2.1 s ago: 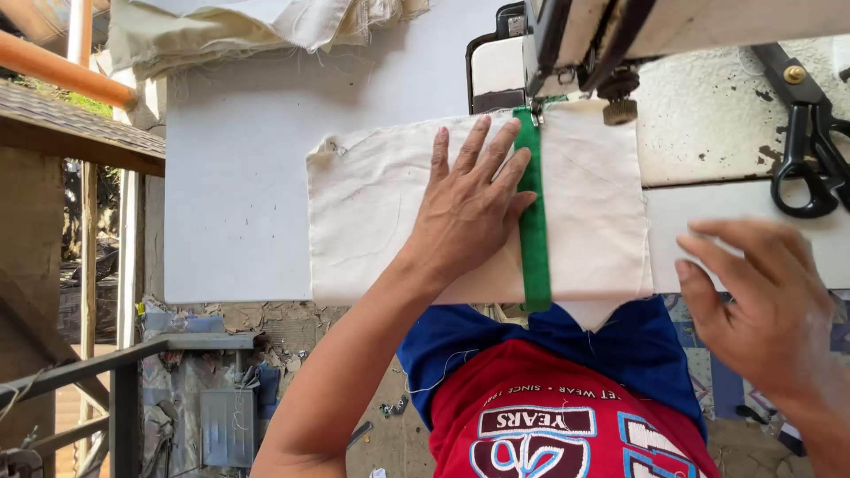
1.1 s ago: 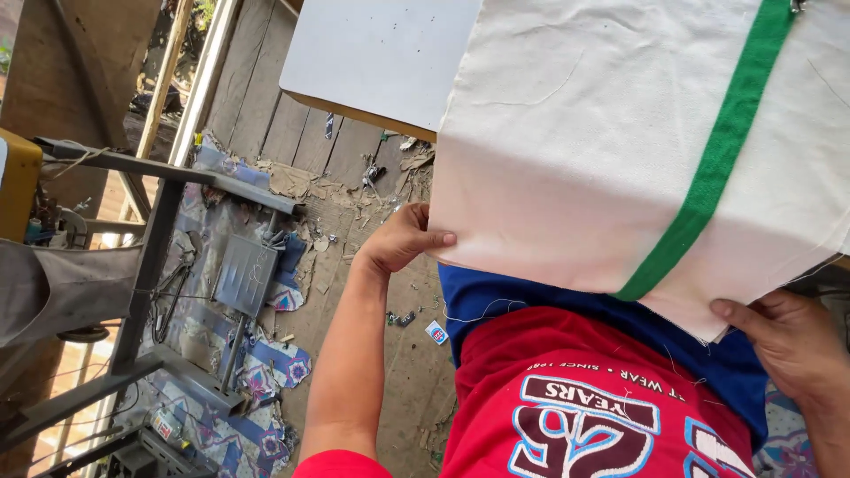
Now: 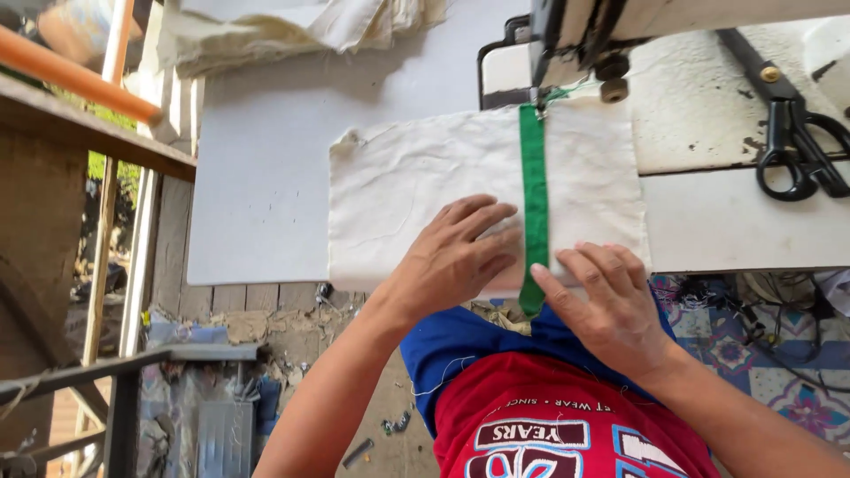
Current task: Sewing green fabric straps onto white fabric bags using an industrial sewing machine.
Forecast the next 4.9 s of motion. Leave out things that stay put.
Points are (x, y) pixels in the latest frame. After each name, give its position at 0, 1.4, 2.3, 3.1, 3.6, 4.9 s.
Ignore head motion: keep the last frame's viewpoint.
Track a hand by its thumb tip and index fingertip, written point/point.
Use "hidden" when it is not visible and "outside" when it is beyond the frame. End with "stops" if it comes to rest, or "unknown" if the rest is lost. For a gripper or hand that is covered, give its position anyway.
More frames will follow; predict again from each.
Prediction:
white fabric bag panel: (489, 232) (491, 222) (489, 209) (494, 177) (482, 149) (484, 154)
green fabric strap: (535, 272) (541, 264) (539, 258) (538, 231) (538, 213) (537, 221)
left hand: (510, 261)/(522, 233) (507, 276)/(534, 272) (513, 276)/(527, 274) (505, 229)/(522, 224) (488, 188)/(524, 180) (522, 219)/(532, 179)
right hand: (549, 289)/(537, 269) (555, 282)/(545, 267) (551, 276)/(543, 266) (547, 235)/(543, 210) (541, 171)/(540, 162) (547, 256)/(535, 216)

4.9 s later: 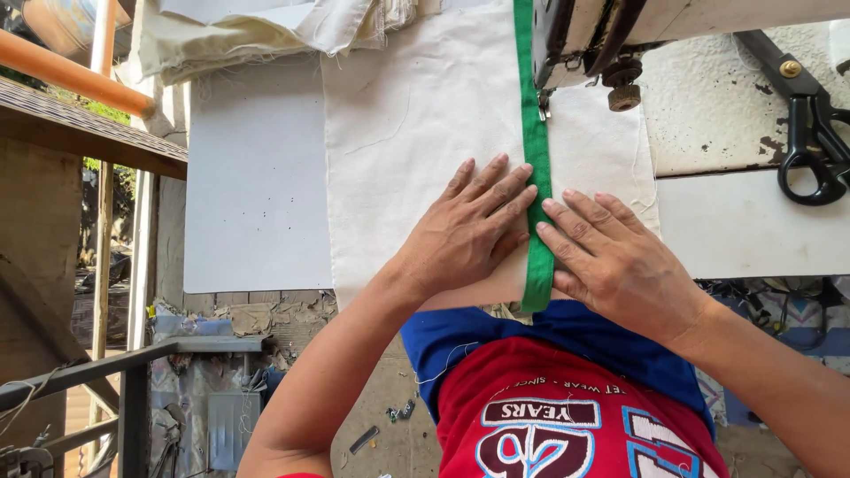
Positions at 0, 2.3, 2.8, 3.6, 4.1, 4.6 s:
white fabric bag panel: (485, 159) hidden hidden (508, 146) (482, 165) (473, 166)
green fabric strap: (541, 232) hidden hidden (560, 230) (533, 239) (529, 242)
right hand: (551, 270)/(538, 228) outside unknown

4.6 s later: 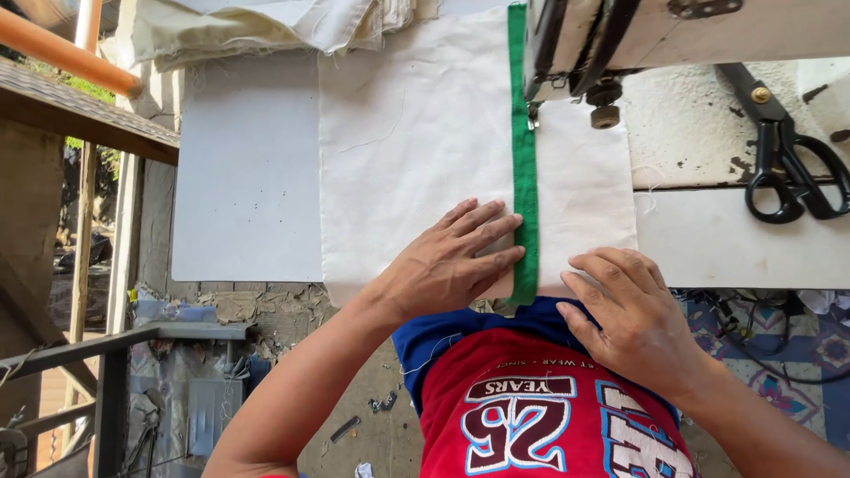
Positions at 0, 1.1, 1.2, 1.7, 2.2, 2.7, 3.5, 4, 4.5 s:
left hand: (505, 272)/(520, 254) (508, 286)/(538, 264) (507, 286)/(539, 264) (505, 285)/(533, 267) (505, 285)/(532, 268) (505, 284)/(534, 268) (502, 295)/(528, 277) stops
right hand: (560, 304)/(564, 276) (528, 315)/(528, 276) (531, 321)/(526, 280) (540, 321)/(532, 283) (540, 321)/(534, 281) (543, 320)/(537, 280) (541, 313)/(535, 282) (546, 309)/(538, 278) (553, 302)/(539, 282)

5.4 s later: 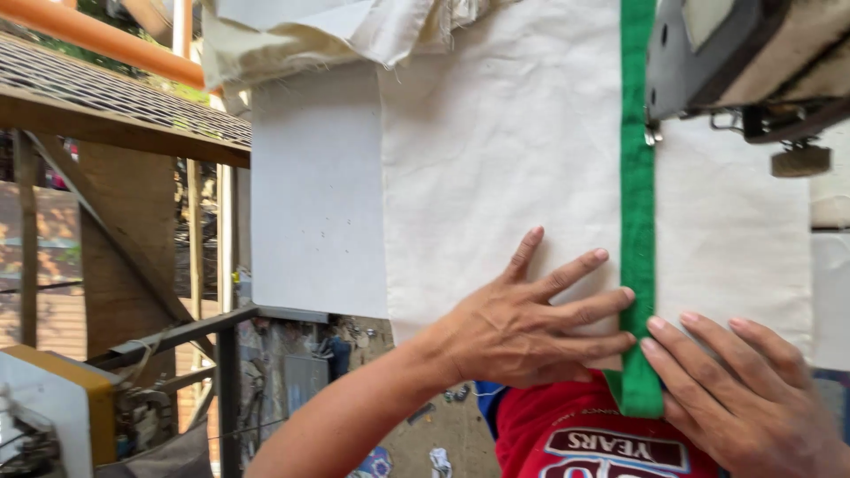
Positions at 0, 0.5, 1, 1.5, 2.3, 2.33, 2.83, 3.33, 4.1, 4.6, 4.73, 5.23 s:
white fabric bag panel: (591, 186) (587, 136) (583, 97) (576, 113) (580, 98) (578, 102) (559, 109) (571, 233) (566, 221) (615, 223) (559, 220) (554, 212)
green fabric strap: (639, 292) (637, 216) (641, 173) (641, 173) (644, 166) (644, 170) (660, 180) (676, 119) (685, 124) (653, 128) (665, 134) (670, 132)
left hand: (594, 374)/(630, 340) (589, 326)/(641, 250) (606, 245)/(635, 194) (627, 209)/(635, 194) (599, 154)/(618, 128) (583, 133)/(599, 107) (547, 153)/(549, 114) (616, 340)/(591, 245) (534, 245)/(516, 168) (627, 225)/(606, 154) (596, 223)/(608, 145) (616, 216)/(637, 149)
right hand: (654, 397)/(642, 344) (663, 305)/(645, 258) (668, 248)/(654, 203) (669, 248)/(652, 221) (651, 298)/(640, 251) (635, 311)/(639, 256) (728, 268)/(690, 235) outside (803, 230)/(821, 163) (712, 130)/(670, 105) (705, 152)/(676, 116) (696, 174)/(673, 124)

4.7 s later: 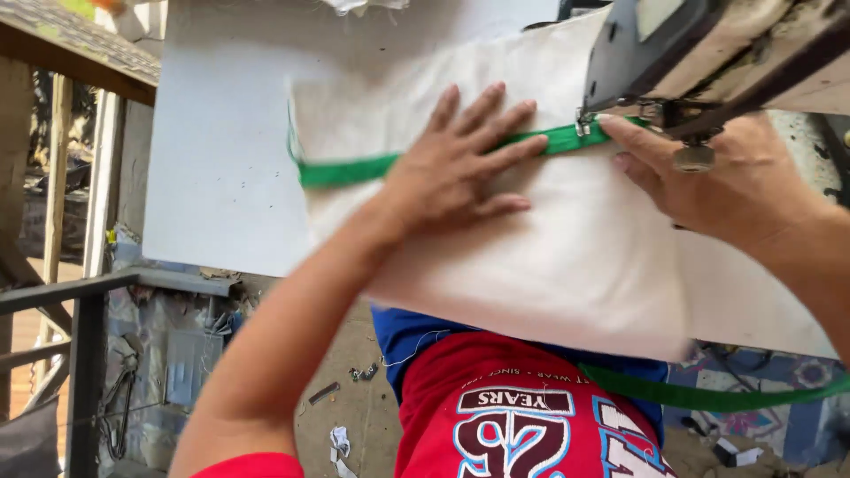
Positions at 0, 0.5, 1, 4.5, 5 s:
white fabric bag panel: (498, 199) (494, 191) (479, 188) stops
left hand: (532, 204)/(549, 134) (548, 200)/(573, 142) (561, 212)/(576, 142) (554, 189)/(577, 123) (549, 192)/(573, 125)
right hand: (624, 154)/(608, 117) (615, 172)/(604, 124) (618, 173)/(606, 135) unknown

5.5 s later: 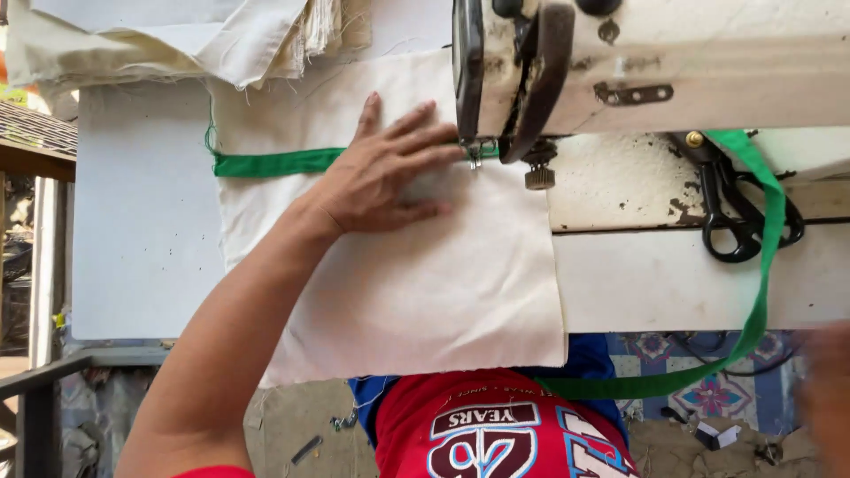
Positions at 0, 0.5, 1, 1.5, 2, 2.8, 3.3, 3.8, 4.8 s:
white fabric bag panel: (392, 219) (501, 253) (564, 258) (558, 267) (538, 254) (541, 211) (522, 175) (520, 158) (508, 142)
green fabric strap: (489, 150) (460, 162) (462, 168) (463, 189) (463, 189) (461, 183) (461, 155) (452, 136) (445, 103)
left hand: (448, 207)/(462, 145) (460, 289)/(421, 215) (494, 301)/(482, 241) (458, 305)/(467, 246) (472, 303)/(466, 247) (479, 351)/(473, 281) (473, 291)/(473, 221) (451, 273)/(454, 264) (461, 214)/(459, 165)

